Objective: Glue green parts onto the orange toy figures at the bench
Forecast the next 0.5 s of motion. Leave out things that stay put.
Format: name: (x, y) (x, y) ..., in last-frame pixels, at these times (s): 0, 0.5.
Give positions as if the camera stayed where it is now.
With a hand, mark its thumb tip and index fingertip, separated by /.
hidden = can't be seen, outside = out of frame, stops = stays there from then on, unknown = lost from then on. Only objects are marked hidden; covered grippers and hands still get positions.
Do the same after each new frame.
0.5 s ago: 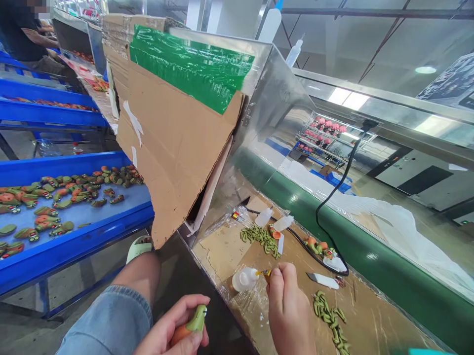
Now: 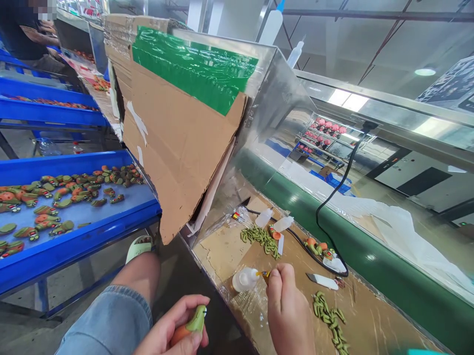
right hand: (275, 270)/(272, 279) (287, 274)/(291, 285)

